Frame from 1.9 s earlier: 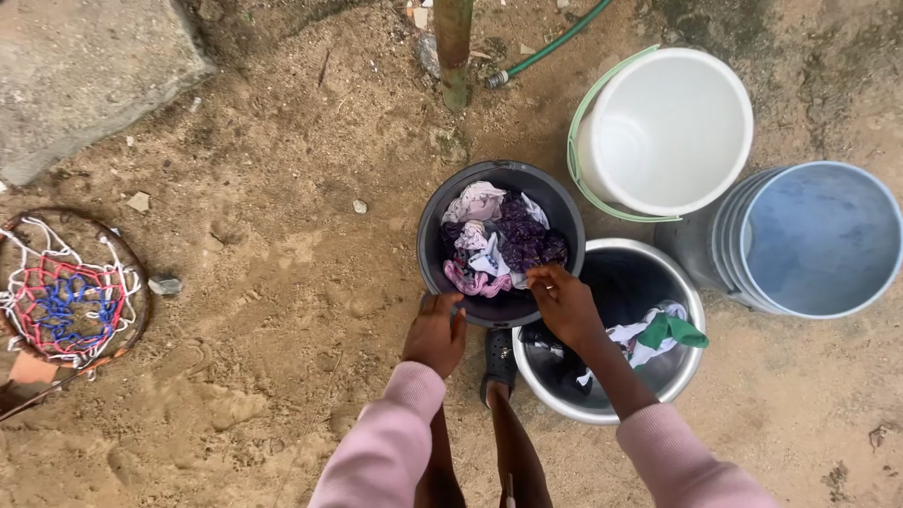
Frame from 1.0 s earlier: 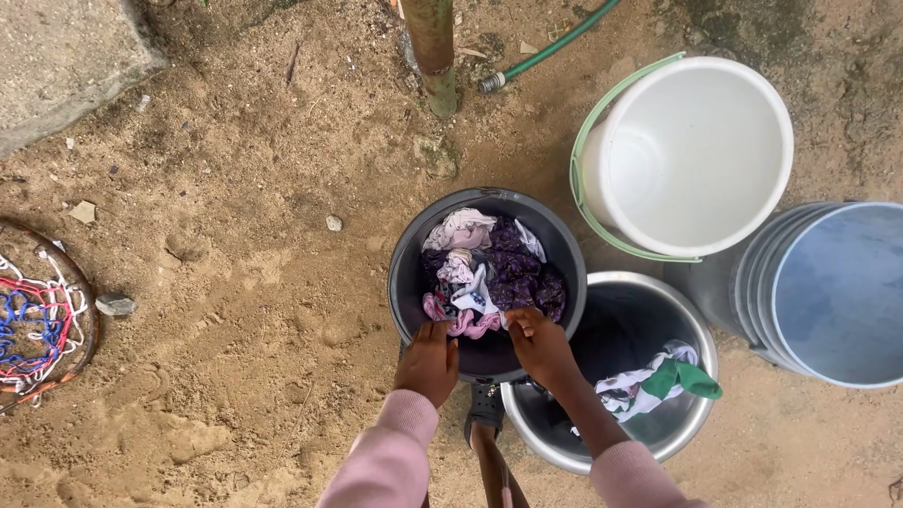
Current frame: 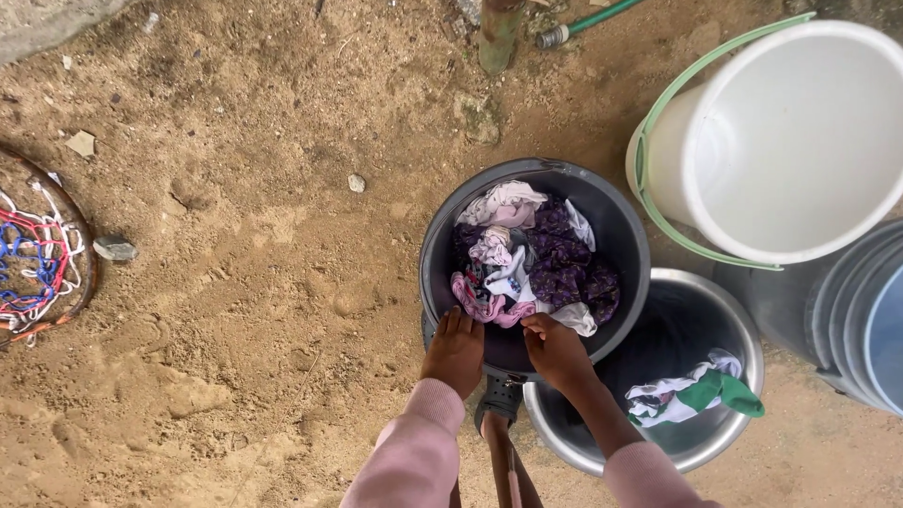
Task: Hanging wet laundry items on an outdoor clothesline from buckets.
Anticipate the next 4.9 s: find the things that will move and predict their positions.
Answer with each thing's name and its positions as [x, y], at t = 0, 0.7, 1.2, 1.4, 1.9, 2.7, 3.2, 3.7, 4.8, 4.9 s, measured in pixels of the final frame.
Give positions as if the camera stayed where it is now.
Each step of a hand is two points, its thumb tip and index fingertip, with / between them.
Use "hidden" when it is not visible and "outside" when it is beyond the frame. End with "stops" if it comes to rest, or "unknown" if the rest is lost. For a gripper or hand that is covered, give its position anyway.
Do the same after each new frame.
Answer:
pale patterned ruffled skirt: [504, 203] [504, 203] [504, 203] [504, 203] [503, 181] [595, 345] hidden hidden hidden outside
small pink patterned garment: [487, 305] [471, 286] [460, 281] [445, 275] [445, 275] [445, 275] hidden hidden hidden hidden
left hand: [475, 352]/[474, 317] [478, 331]/[465, 302] [480, 338]/[468, 298] [482, 334]/[460, 305] [480, 337]/[459, 305] [453, 329]/[464, 361] outside/[725, 450] outside/[874, 385] outside outside
right hand: [530, 333]/[525, 323] [489, 304]/[484, 275] [476, 300]/[470, 271] [466, 257]/[454, 217] [484, 221]/[466, 183] outside/[665, 457] outside outside unknown

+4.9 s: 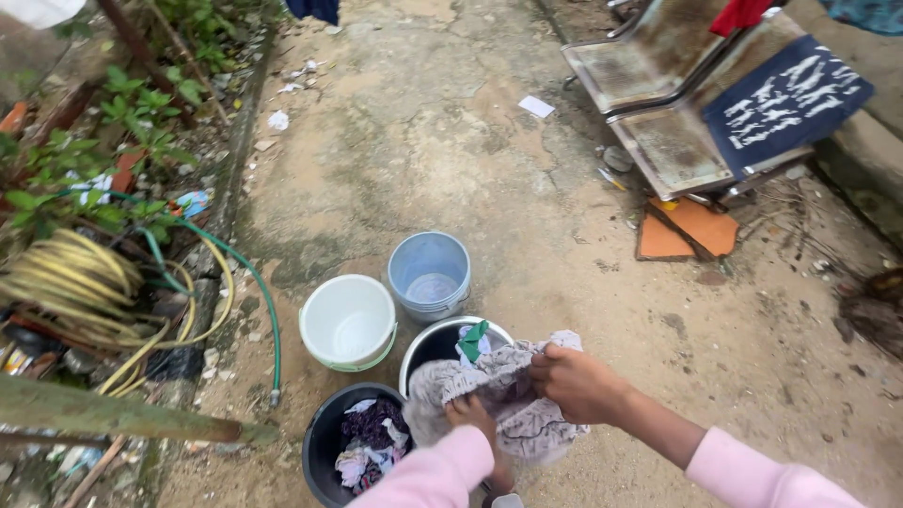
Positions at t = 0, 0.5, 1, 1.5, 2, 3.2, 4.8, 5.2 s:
pale patterned ruffled skirt: [511, 402] [536, 421] [675, 422] [783, 434] [841, 427] outside outside outside
left hand: [487, 419]/[472, 394] [563, 459]/[546, 396] [672, 405]/[676, 374] [836, 377]/[840, 366] outside outside outside outside
right hand: [560, 401]/[558, 395] [592, 410]/[582, 382] [700, 415]/[690, 383] [820, 481]/[892, 415] [848, 445]/[800, 429] outside outside outside

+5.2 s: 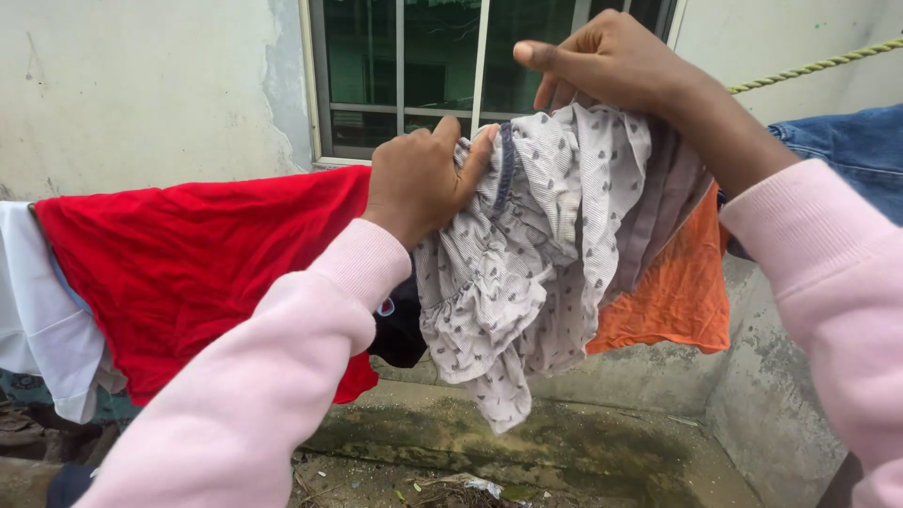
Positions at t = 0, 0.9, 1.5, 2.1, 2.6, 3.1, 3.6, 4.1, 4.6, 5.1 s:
pale patterned ruffled skirt: [536, 240] [521, 237] [521, 294] [608, 257] [629, 260] hidden hidden hidden hidden hidden
left hand: [493, 139]/[450, 161] [445, 143]/[427, 125] [468, 176]/[461, 140] [498, 207]/[482, 154] outside unknown
right hand: [524, 72]/[551, 105] [545, 143]/[575, 115] [520, 162]/[532, 136] [552, 189]/[557, 137] [422, 437]/[395, 422] unknown

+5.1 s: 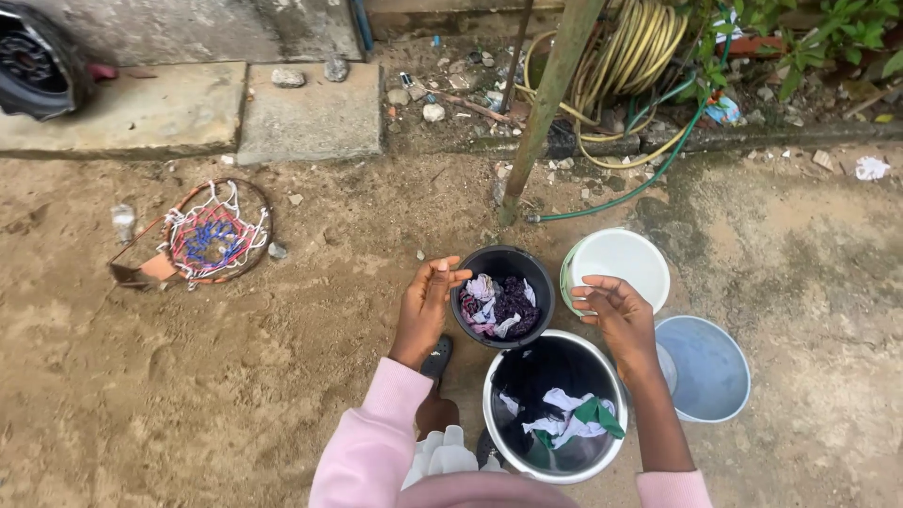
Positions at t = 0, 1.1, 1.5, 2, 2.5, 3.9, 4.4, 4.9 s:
grey printed long-sleeve shirt: hidden hidden [509, 281] [509, 281] [508, 281] hidden hidden [544, 294]
left hand: [441, 264]/[458, 260] [491, 271]/[492, 271] [491, 286]/[492, 278] [490, 299]/[494, 283] [496, 292]/[495, 281] [508, 264]/[518, 282] [532, 304]/[503, 259] [521, 288]/[538, 276]
right hand: [592, 293]/[585, 282] [524, 302]/[523, 299] [511, 285]/[508, 273] [511, 292]/[509, 273] [509, 281]/[510, 276] unknown

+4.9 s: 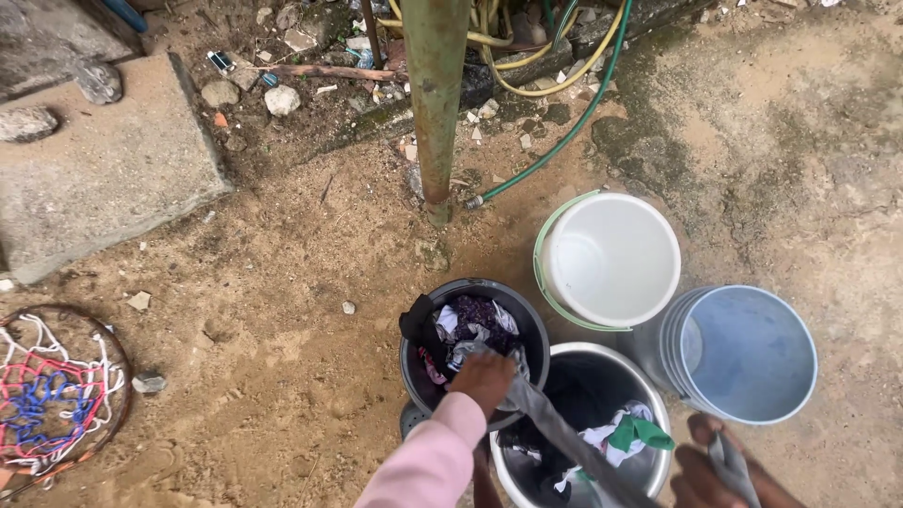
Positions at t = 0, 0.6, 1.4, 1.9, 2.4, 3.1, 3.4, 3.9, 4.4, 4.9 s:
grey printed long-sleeve shirt: [525, 395] [477, 393] [553, 466] outside outside outside outside outside outside outside
left hand: [494, 398]/[509, 370] [479, 450]/[502, 427] outside/[437, 491] [493, 445]/[475, 415] [493, 421]/[522, 402] outside outside outside outside outside

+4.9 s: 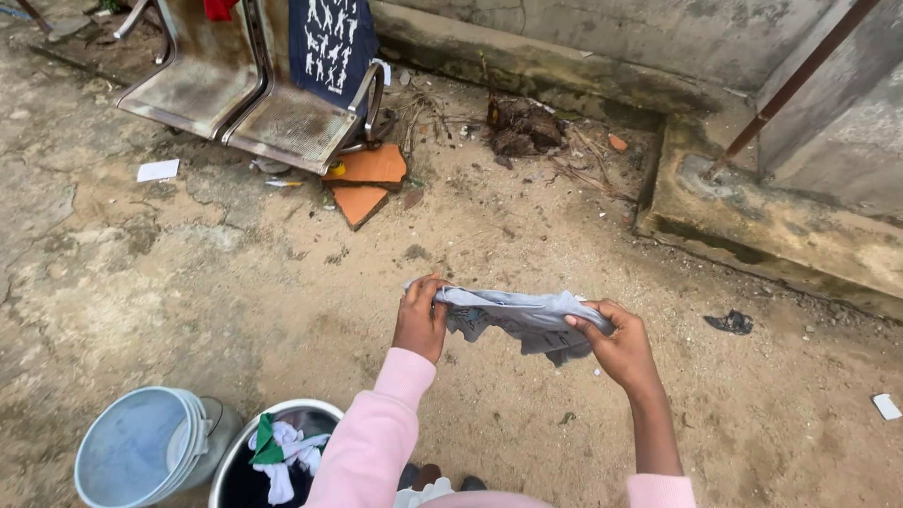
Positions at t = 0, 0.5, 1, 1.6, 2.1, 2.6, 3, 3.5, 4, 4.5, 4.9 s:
grey printed long-sleeve shirt: [519, 317] [517, 293] [513, 197] [554, 148] [656, 3] outside outside outside outside outside outside
left hand: [439, 300]/[443, 281] [455, 238]/[454, 226] [454, 142]/[444, 155] [497, 62]/[475, 57] outside outside outside outside outside outside outside
right hand: [567, 319]/[573, 301] [587, 257]/[594, 247] [605, 176]/[604, 186] [652, 103]/[665, 99] outside outside outside outside outside outside outside

